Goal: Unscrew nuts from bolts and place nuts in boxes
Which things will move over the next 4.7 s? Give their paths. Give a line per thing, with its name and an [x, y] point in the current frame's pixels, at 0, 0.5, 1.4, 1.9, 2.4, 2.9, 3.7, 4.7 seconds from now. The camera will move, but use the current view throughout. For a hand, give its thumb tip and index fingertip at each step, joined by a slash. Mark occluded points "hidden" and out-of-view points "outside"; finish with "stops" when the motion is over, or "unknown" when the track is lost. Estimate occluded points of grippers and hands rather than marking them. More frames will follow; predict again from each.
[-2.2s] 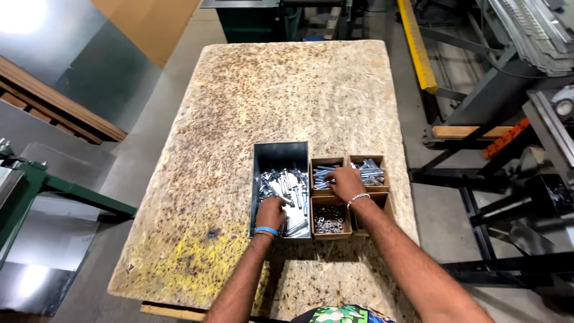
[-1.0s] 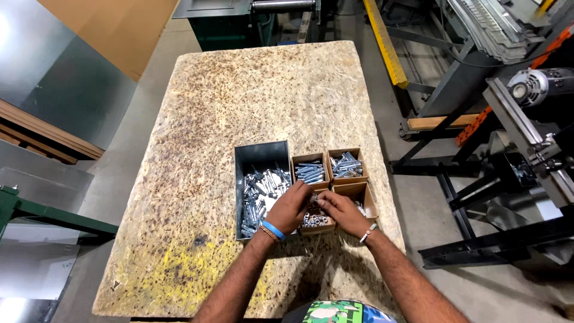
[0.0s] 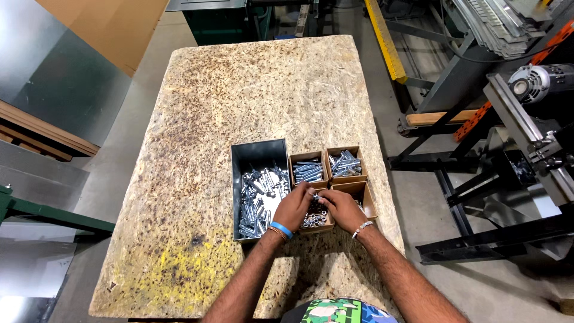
steel anchor bolt: [317, 196] [322, 197] [324, 196] [324, 194] [332, 197] [371, 206] [337, 185] hidden
left hand: [313, 189]/[314, 189] [322, 196]/[323, 189] [314, 186]/[315, 201] [315, 189]/[322, 192] [334, 200]/[333, 189] [363, 214]/[366, 200] [293, 165]/[293, 163] [291, 211]/[290, 197]
right hand: [320, 199]/[316, 196] [325, 198]/[321, 195] [328, 197]/[324, 193] [328, 195]/[323, 192] [333, 196]/[328, 193] [372, 207]/[365, 200] [340, 188]/[339, 182] [319, 214]/[316, 201]

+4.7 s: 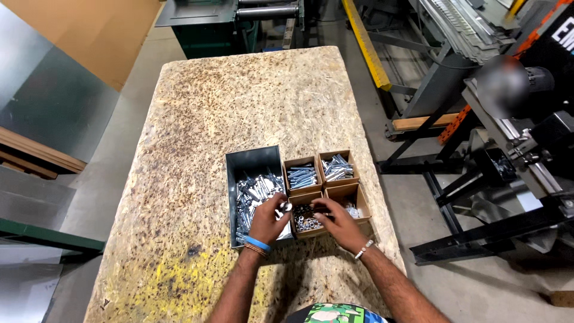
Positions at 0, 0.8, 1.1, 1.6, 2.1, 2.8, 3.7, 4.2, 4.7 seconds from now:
steel anchor bolt: [285, 206] [327, 206] [323, 207] [318, 206] [317, 201] [317, 195] [369, 205] [378, 193] [325, 186]
left hand: [288, 214]/[286, 200] [326, 217]/[324, 220] [318, 208]/[316, 209] [313, 197]/[309, 218] [309, 192]/[312, 196] [317, 194]/[309, 203] [359, 213]/[363, 186] [337, 178]/[338, 177] [282, 185]/[290, 181]
right hand: [315, 214]/[312, 203] [331, 208]/[328, 210] [326, 207]/[322, 210] [320, 206]/[317, 207] [319, 202]/[315, 201] [319, 194]/[316, 194] [375, 209]/[368, 205] [382, 200]/[378, 194] [331, 188]/[328, 180]

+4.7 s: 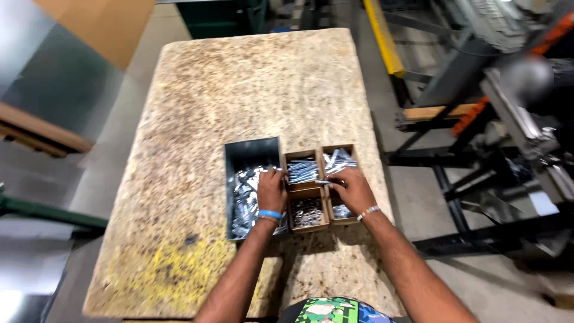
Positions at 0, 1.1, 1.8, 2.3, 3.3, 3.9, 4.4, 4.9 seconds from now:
steel anchor bolt: hidden hidden [311, 225] [318, 209] [316, 198] [318, 196] [330, 195] [356, 194]
left hand: [280, 180]/[288, 176] [274, 195]/[270, 193] [306, 203]/[305, 203] [314, 210]/[312, 209] [312, 197]/[315, 193] [315, 194]/[312, 195] [316, 191]/[303, 196] [311, 215]/[304, 205]
right hand: [330, 185]/[328, 177] [322, 199]/[318, 195] [310, 215]/[303, 218] [317, 207]/[311, 211] [318, 198]/[312, 196] [315, 199]/[312, 198] [331, 202]/[327, 198] [359, 199]/[354, 197]

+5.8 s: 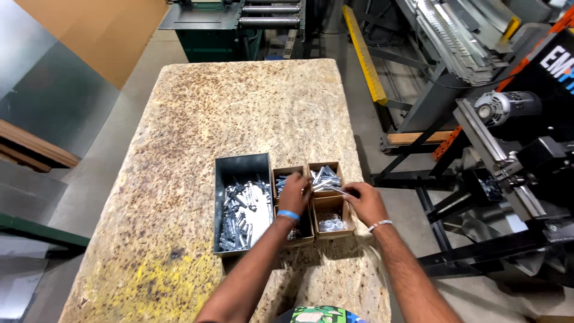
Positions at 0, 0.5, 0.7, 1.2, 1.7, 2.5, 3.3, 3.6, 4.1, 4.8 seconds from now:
steel anchor bolt: [340, 191] [289, 189] hidden hidden hidden hidden hidden hidden hidden hidden
steel anchor bolt: hidden hidden hidden hidden [281, 232] [297, 218] [299, 209] [301, 212] [302, 209] [326, 215]
left hand: [311, 188]/[312, 180] [251, 226]/[250, 221] [250, 225]/[249, 223] [256, 222]/[257, 222] [277, 233]/[279, 233] [290, 201]/[292, 214] [297, 200]/[293, 212] [296, 194]/[294, 212] [298, 206]/[298, 204] [321, 213]/[320, 214]
right hand: [344, 198]/[342, 189] [291, 193]/[288, 189] [294, 192]/[288, 186] [311, 211]/[304, 204] [285, 211]/[274, 225] [301, 220]/[297, 216] [302, 212]/[298, 208] [303, 213]/[300, 210] [305, 211]/[302, 208] [323, 218]/[321, 213]

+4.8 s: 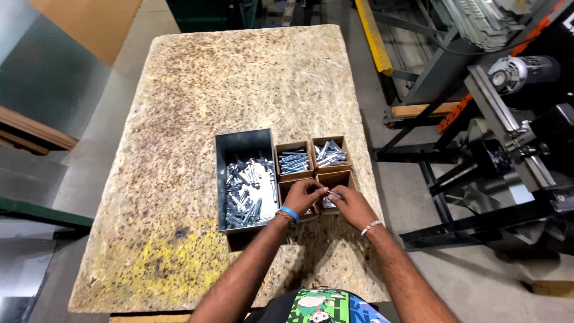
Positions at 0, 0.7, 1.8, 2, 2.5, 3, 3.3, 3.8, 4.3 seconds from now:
steel anchor bolt: [333, 194] [367, 188] hidden hidden hidden hidden hidden hidden hidden
steel anchor bolt: hidden hidden hidden hidden [305, 201] [306, 197] [304, 189] stops
left hand: [328, 192]/[327, 193] [327, 163]/[326, 160] [263, 202]/[256, 201] [269, 181]/[265, 187] [300, 199]/[302, 194] [303, 190]/[304, 203] [297, 185]/[295, 201] [299, 182]/[293, 198] [299, 182]/[296, 182]
right hand: [330, 197]/[328, 192] [373, 193]/[368, 189] [305, 176]/[300, 172] [307, 187]/[305, 180] [312, 204]/[306, 205] [305, 200]/[300, 199] [305, 193]/[301, 191] [304, 189]/[299, 185] [305, 187]/[302, 184]

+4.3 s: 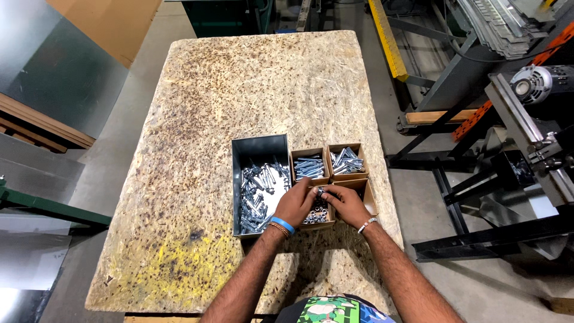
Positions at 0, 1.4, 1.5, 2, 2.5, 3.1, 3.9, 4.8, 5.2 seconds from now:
dark metal bin of bolts: [261, 185] [261, 185] [261, 185] [261, 185] [261, 185] [261, 185] [261, 185] [266, 211] [265, 211]
cardboard box of metal sleeves: [346, 161] [346, 161] [346, 161] [346, 161] [346, 161] [346, 161] [346, 161] [352, 168] [353, 171]
cardboard box of washers: [355, 198] [355, 198] [355, 198] [355, 198] [355, 198] [355, 198] [355, 198] [363, 207] [366, 210]
steel anchor bolt: [320, 192] [368, 206] [372, 206] [378, 193] [330, 190] hidden hidden hidden hidden
left hand: [317, 188]/[314, 188] [361, 211]/[370, 190] [366, 218]/[371, 204] [342, 169]/[343, 169] [318, 191]/[322, 191] [283, 215]/[282, 204] [296, 237]/[291, 233] [289, 256]/[291, 261] [291, 257]/[294, 258]
right hand: [323, 194]/[319, 190] [375, 211]/[366, 209] [374, 209]/[363, 206] [380, 203]/[376, 190] [335, 191]/[341, 183] [335, 207]/[336, 183] [327, 185]/[321, 178] [335, 185]/[324, 179] [335, 187]/[328, 185]

